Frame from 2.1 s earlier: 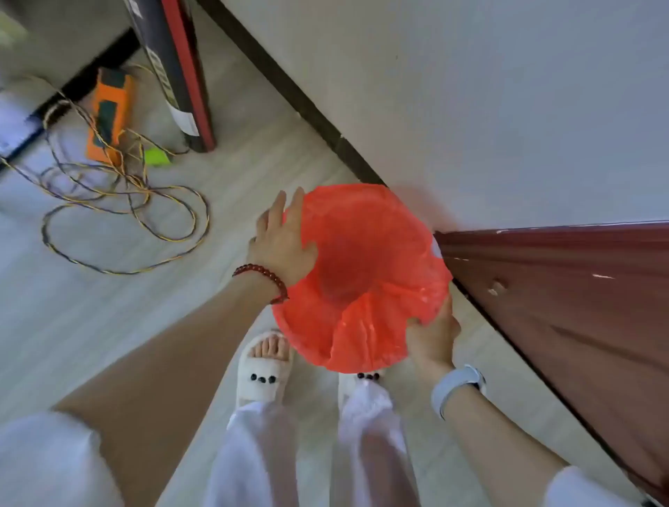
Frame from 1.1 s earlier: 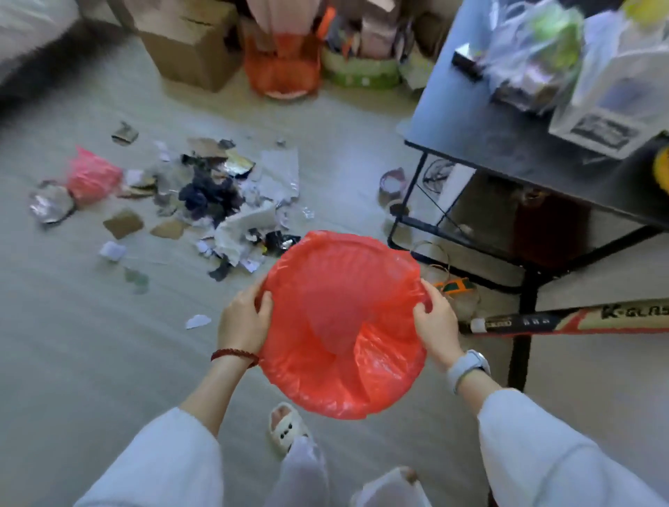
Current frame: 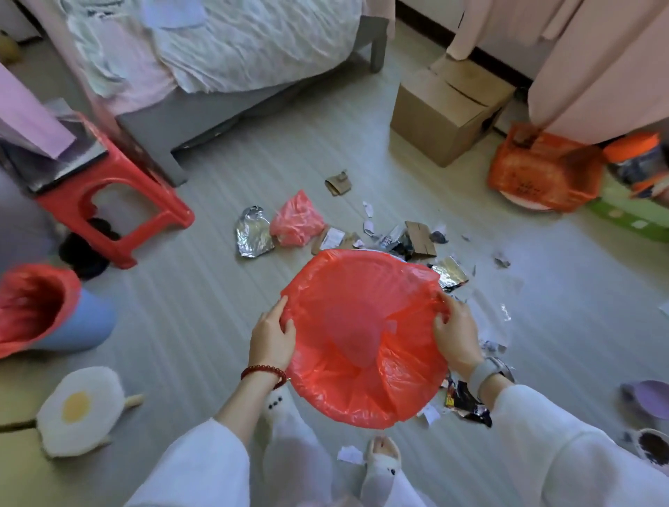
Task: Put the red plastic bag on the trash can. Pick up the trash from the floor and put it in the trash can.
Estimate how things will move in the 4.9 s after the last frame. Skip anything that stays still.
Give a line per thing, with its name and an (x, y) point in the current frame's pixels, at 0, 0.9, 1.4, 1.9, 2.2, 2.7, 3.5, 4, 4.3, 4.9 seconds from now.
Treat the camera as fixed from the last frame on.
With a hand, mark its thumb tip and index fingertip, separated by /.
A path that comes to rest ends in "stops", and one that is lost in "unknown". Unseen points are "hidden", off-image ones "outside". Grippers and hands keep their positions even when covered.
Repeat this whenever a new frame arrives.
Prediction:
trash can lined with red bag: (364, 337) (263, 270) (293, 256) stops
small clear plastic scrap: hidden hidden hidden hidden (390, 323) (389, 322) (334, 232) (282, 251) (283, 270) (283, 270)
dark bubble wrap strip with paper scrap: hidden hidden hidden (400, 313) (400, 313) (403, 323) (358, 248) (301, 258) stops
left hand: (286, 316)/(284, 292) (235, 259)/(224, 245) (292, 254)/(291, 245) (352, 314)/(355, 309) (377, 331)/(389, 319) (377, 321)/(377, 322) (327, 220)/(328, 222) (282, 257)/(284, 251) (285, 246)/(286, 239) (370, 284)/(378, 273)
right hand: (438, 311)/(435, 288) (296, 249)/(295, 236) (338, 258)/(339, 258) (390, 342)/(391, 338) (400, 342)/(403, 322) (405, 343)/(408, 337) (370, 240)/(373, 237) (298, 254)/(302, 248) (292, 259)/(296, 243) (388, 305)/(400, 290)

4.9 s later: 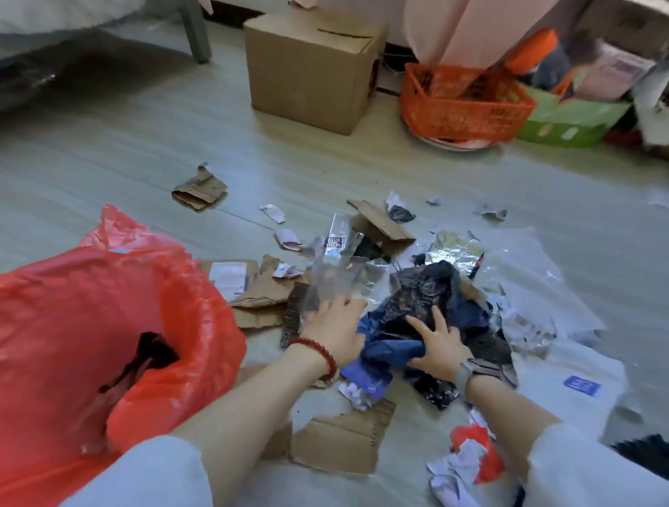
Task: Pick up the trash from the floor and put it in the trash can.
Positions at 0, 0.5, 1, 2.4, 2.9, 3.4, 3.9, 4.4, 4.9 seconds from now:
crumpled blue and black plastic bag: (420, 314) (438, 330) (406, 331) (371, 311) (71, 303) (137, 393) (123, 395) stops
foil snack wrapper with red and white scraps: (434, 389) (434, 389) (434, 389) (434, 389) (434, 389) (434, 389) (434, 389) (434, 389) (414, 387)
left hand: (362, 329)/(364, 297) (421, 347)/(418, 322) (410, 350)/(418, 283) (366, 321)/(355, 266) outside outside (144, 246)/(158, 233) (367, 415)/(371, 369) (353, 414)/(363, 394)
right hand: (410, 358)/(411, 316) (438, 320)/(432, 314) (399, 320)/(392, 301) (362, 306)/(358, 275) (84, 322)/(68, 266) (118, 447)/(92, 392) (209, 245)/(191, 247) (424, 409)/(415, 384) (417, 399)/(410, 374)

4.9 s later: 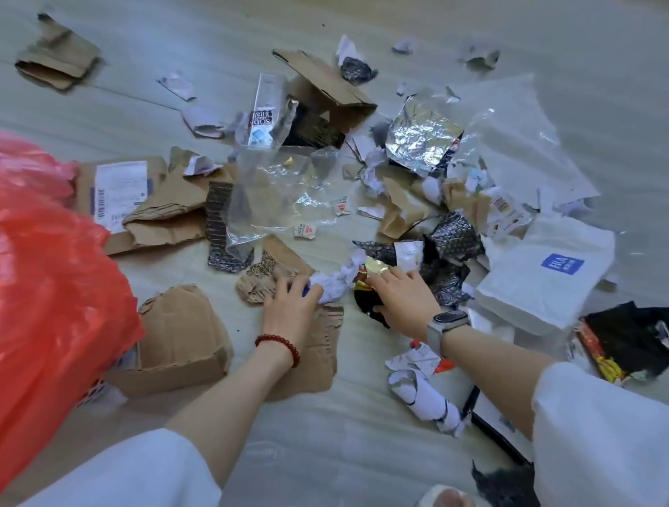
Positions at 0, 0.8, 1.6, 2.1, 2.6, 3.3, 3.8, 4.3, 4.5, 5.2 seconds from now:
blue card with crumpled white paper: (319, 287) (324, 331) (266, 315) (270, 312) (269, 320) outside outside stops
foil snack wrapper with red and white scraps: (371, 287) (407, 382) (404, 372) (420, 345) (398, 350) (158, 122) outside outside stops
clear zip bag with striped scrap: (282, 460) (282, 460) (282, 460) (282, 460) (282, 460) (282, 460) (282, 460) (282, 460) (282, 460) (243, 453)
left hand: (305, 323)/(313, 302) (345, 335)/(324, 338) (312, 326)/(317, 268) (301, 323)/(313, 298) (341, 309)/(326, 310) outside outside outside/(4, 358) (140, 480)/(176, 456) outside/(143, 434)
right hand: (376, 299)/(368, 273) (400, 428)/(405, 369) (434, 384)/(408, 363) (417, 371)/(414, 328) (412, 361)/(402, 325) (153, 166)/(129, 110) outside (110, 321)/(94, 314) (235, 439)/(222, 422) (271, 493)/(272, 482)

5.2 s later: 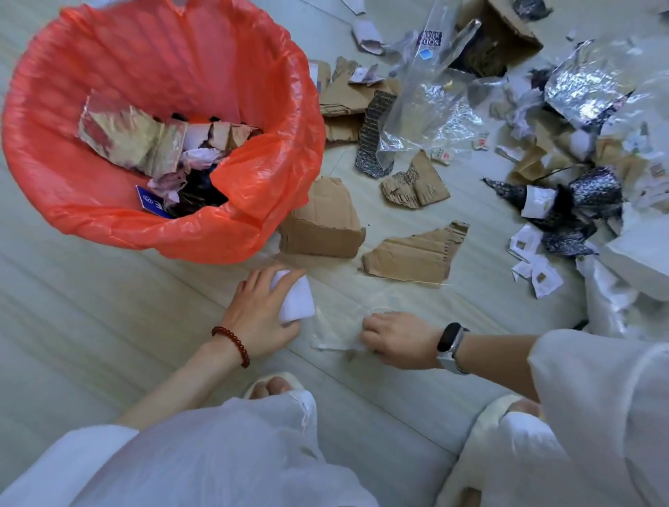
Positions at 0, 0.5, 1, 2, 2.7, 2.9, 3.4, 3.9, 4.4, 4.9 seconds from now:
small folded white paper: (295, 296) (321, 308) (332, 292) outside outside outside hidden hidden hidden hidden
clear zip bag with striped scrap: (355, 319) (372, 317) (378, 304) (154, 43) (186, 160) (195, 149) hidden hidden hidden hidden
black bubble wrap with white label: (541, 201) (541, 201) (541, 201) (541, 201) (541, 201) (541, 201) (541, 201) (539, 204) (554, 206) (483, 199)
black bubble wrap scrap: (569, 236) (569, 236) (569, 236) (569, 236) (569, 236) (569, 236) (569, 236) (569, 236) (569, 236) (491, 247)
left hand: (298, 319)/(300, 272) (319, 342)/(332, 290) (340, 314)/(342, 269) (81, 87)/(56, 45) (88, 86)/(83, 60) (140, 2)/outside (585, 143)/(591, 132) (570, 256)/(606, 209) (559, 200)/(569, 196) (485, 159)/(494, 173)
right hand: (379, 348)/(380, 342) (393, 331)/(376, 276) (412, 302)/(381, 273) (174, 58)/outside (190, 161)/(166, 97) outside outside outside (603, 247)/(608, 223) (513, 284)/(507, 266)

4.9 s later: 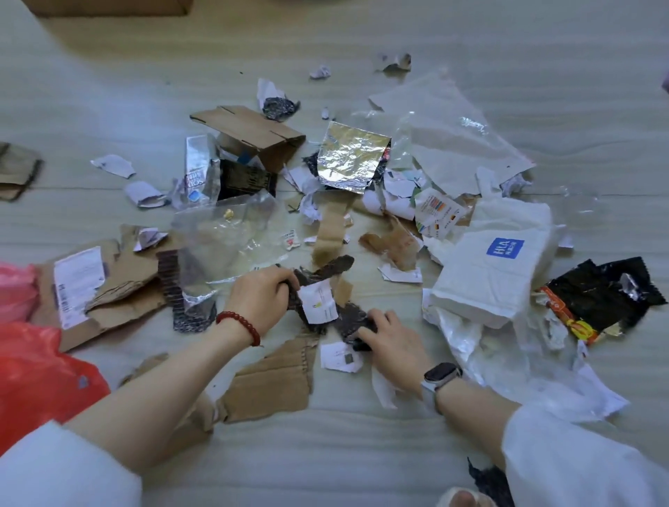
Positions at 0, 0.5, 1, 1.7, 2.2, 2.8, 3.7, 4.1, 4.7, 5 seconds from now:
black bubble wrap with white label: (316, 295) (313, 319) (311, 323) (268, 277) (265, 262) (267, 277) (251, 271) (261, 276) (244, 250) (254, 264)
black bubble wrap scrap: (355, 325) (383, 344) (332, 371) (351, 362) (378, 412) (349, 401) (369, 351) (351, 337) (368, 285) (362, 273)
left hand: (278, 278)/(296, 283) (321, 339)/(304, 279) (300, 328)/(302, 311) (270, 295)/(267, 288) (272, 272)/(274, 250) (270, 280)/(274, 261) (251, 261)/(254, 250) (252, 270)/(249, 263) (256, 258)/(253, 246) (264, 269)/(269, 259)
right hand: (384, 361)/(370, 346) (397, 331)/(397, 330) (367, 394)/(359, 383) (389, 351)/(349, 324) (415, 438)/(401, 386) (395, 430)/(378, 405) (398, 337)/(381, 339) (376, 326)/(384, 341) (380, 287)/(384, 285) (386, 277)/(375, 275)

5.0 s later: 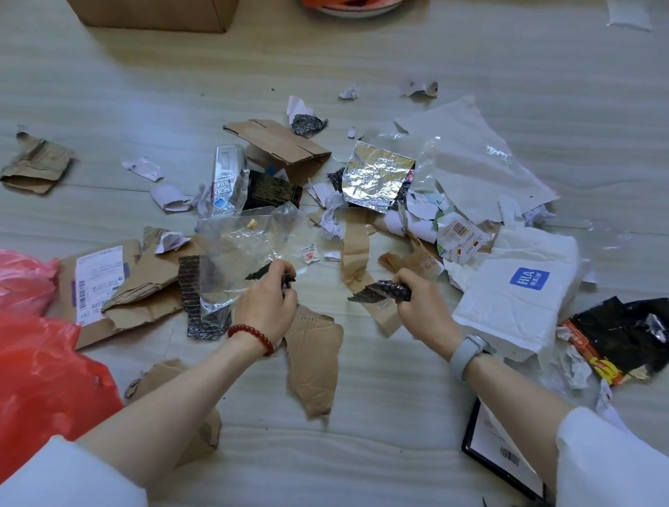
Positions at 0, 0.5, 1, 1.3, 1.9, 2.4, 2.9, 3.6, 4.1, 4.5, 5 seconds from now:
black bubble wrap with white label: (274, 276) (348, 267) (335, 282) (347, 268) (96, 167) outside outside outside hidden hidden hidden
black bubble wrap scrap: (382, 293) (421, 257) (396, 266) (414, 263) (251, 136) outside outside outside hidden hidden hidden
brown paper tape strip: (358, 261) (358, 261) (377, 257) (367, 266) (16, 149) outside outside outside outside hidden hidden
crinkled clear plastic bag: (243, 249) (243, 249) (243, 249) (243, 249) (243, 249) (243, 249) (243, 249) (243, 249) (243, 249) (253, 242) (255, 272)
crumpled white paper scraps: hidden (324, 257) (324, 257) (324, 257) (324, 257) (324, 257) (324, 257) (324, 257) (324, 257) (331, 272) (338, 284)
left hand: (285, 282)/(291, 272) (389, 310)/(369, 246) (360, 324)/(360, 293) (347, 285)/(343, 273) (75, 148)/(108, 146) outside outside outside (252, 249)/(256, 224) (287, 278)/(267, 224) (289, 292)/(288, 271)
right hand: (406, 299)/(396, 296) (434, 252)/(443, 260) (417, 278)/(411, 247) (417, 273)/(422, 261) (292, 183)/(292, 173) outside outside outside (348, 242)/(338, 232) (335, 295)/(316, 253) (350, 285)/(351, 277)

